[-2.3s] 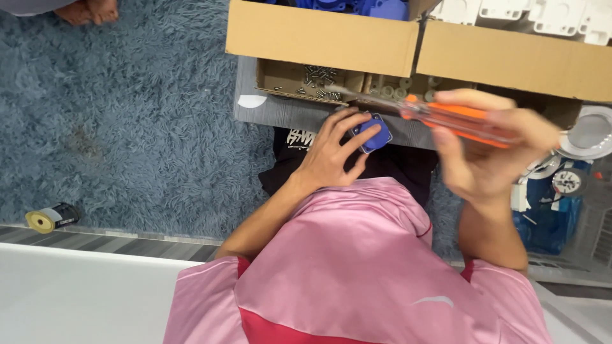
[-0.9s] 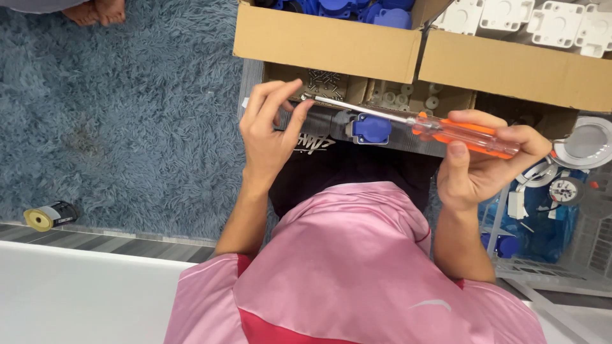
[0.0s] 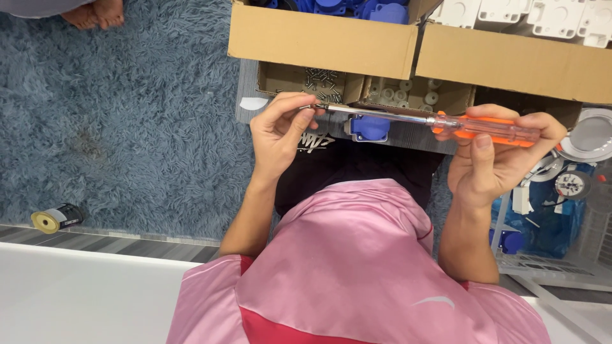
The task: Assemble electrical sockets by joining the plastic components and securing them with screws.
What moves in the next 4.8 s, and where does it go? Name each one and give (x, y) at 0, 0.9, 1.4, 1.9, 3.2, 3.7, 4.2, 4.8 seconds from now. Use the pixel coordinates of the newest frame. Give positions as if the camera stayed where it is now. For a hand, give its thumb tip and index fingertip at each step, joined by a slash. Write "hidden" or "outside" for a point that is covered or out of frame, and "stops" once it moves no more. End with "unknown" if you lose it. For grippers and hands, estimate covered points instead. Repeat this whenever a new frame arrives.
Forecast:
orange-handled screwdriver: (440, 123) (500, 132) (472, 122) (460, 125) (453, 132) (451, 137) (451, 135) (447, 134)
small metal screw: (313, 106) (380, 148) (391, 132) (395, 134) stops
left hand: (311, 111)/(314, 102) (372, 157)/(373, 135) (369, 144)/(367, 118) (374, 148)/(367, 116) stops
right hand: (483, 133)/(521, 126) (536, 135)/outside (484, 126)/(567, 93) (444, 129)/(533, 94) (415, 146)/(495, 100) (442, 153)/(482, 113) (420, 161)/(478, 107) (425, 138)/(468, 108)

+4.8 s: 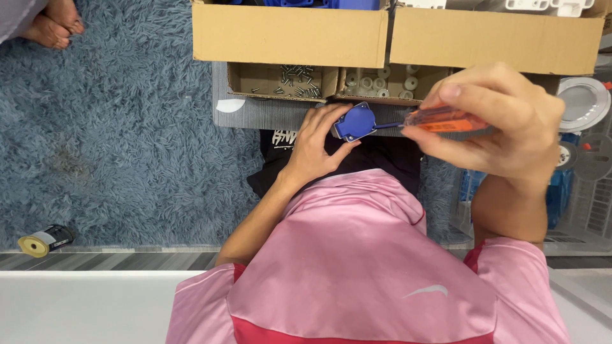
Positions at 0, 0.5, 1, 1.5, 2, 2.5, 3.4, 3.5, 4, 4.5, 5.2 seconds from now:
orange-handled screwdriver: (427, 120) (425, 128) (425, 128) (423, 130) (419, 129) (418, 141) (421, 129) (420, 125) (423, 134) (418, 127) (418, 135)
right hand: (405, 126)/(445, 92) (414, 144)/(434, 117) (399, 139)/(438, 109) (399, 155)/(425, 106) (406, 146)/(432, 107) (448, 140)/(426, 133) (412, 144)/(425, 117) (398, 140)/(424, 105) (433, 148)/(422, 124) (392, 140)/(422, 107) (372, 140)/(419, 112)

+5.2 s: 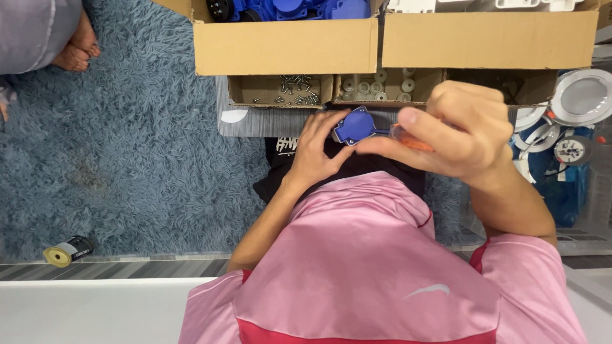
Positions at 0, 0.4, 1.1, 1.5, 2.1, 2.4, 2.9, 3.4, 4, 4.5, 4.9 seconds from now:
orange-handled screwdriver: (405, 136) (405, 136) (415, 136) (411, 129) (415, 141) (407, 139) (416, 151) (404, 135) (405, 144) (403, 137) (400, 140)
right hand: (363, 142)/(403, 114) (416, 146)/(407, 125) (449, 136)/(417, 129) (387, 125)/(416, 101) (418, 148)/(413, 134) (385, 143)/(407, 117) (434, 145)/(400, 138) (372, 139)/(398, 118) (422, 146)/(403, 136) (367, 157)/(408, 114) (437, 143)/(409, 136)

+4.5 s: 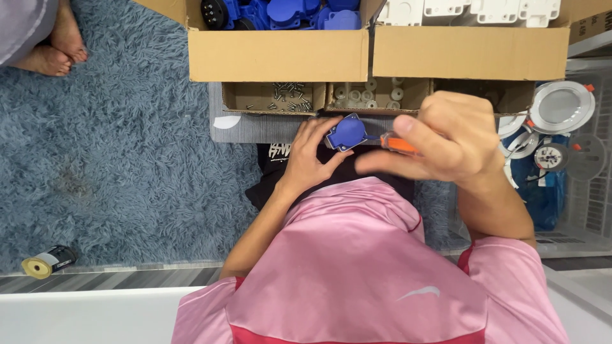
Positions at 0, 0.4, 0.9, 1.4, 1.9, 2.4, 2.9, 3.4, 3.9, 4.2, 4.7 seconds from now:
orange-handled screwdriver: (394, 142) (392, 145) (396, 136) (396, 149) (397, 136) (397, 146) (396, 146) (402, 141) (401, 133) stops
right hand: (359, 162)/(399, 120) (426, 148)/(400, 140) (365, 143)/(395, 114) (399, 159)/(392, 140) (373, 160)/(403, 113) (386, 160)/(397, 139) (373, 168)/(396, 130) (389, 154)/(403, 123) (417, 142)/(404, 120) (390, 146)/(405, 114) (411, 144)/(406, 121)

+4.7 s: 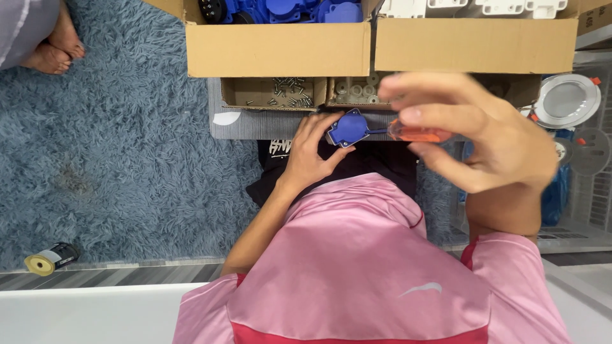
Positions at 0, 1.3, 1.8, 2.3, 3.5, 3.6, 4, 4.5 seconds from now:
orange-handled screwdriver: (406, 131) (402, 133) (435, 139) (379, 182) hidden hidden hidden (358, 185)
blue and white socket: (348, 128) (348, 128) (348, 129) (347, 131) (376, 158) (375, 157) (367, 163) (377, 151)
left hand: (353, 147)/(340, 115) (354, 147)/(341, 115) (354, 147)/(341, 115) (350, 149)/(345, 115) (357, 179)/(367, 127) (360, 183)/(365, 125) (353, 185)/(365, 130) (342, 163)/(345, 120)
right hand: (414, 140)/(408, 116) (376, 140)/(406, 106) (422, 147)/(477, 119) (383, 190)/(401, 178) (385, 181)/(390, 130) (380, 181)/(391, 127) (363, 175)/(371, 144) (364, 170)/(388, 137)

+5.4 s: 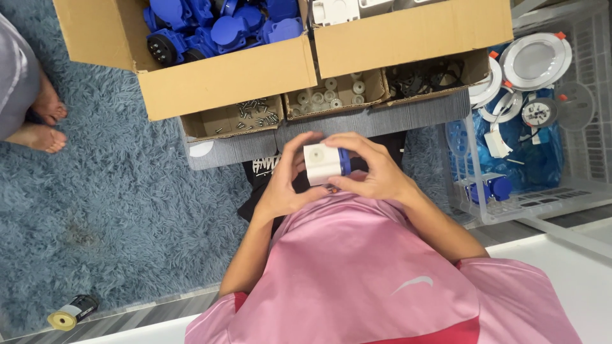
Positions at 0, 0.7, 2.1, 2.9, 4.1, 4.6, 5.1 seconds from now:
blue and white socket: (327, 163) (322, 163) (319, 168) (318, 166) (319, 169) (323, 160) (349, 167)
left hand: (330, 193)/(311, 133) (327, 194)/(314, 146) (319, 186)/(317, 146) (322, 187)/(309, 137) (317, 178)/(315, 148) (330, 191)/(311, 140) (325, 179)/(315, 138)
right hand: (329, 179)/(327, 142) (338, 162)/(327, 134) (327, 188)/(317, 166) (329, 182)/(321, 143) (328, 187)/(319, 152) (330, 173)/(328, 133) (361, 191)/(354, 159)

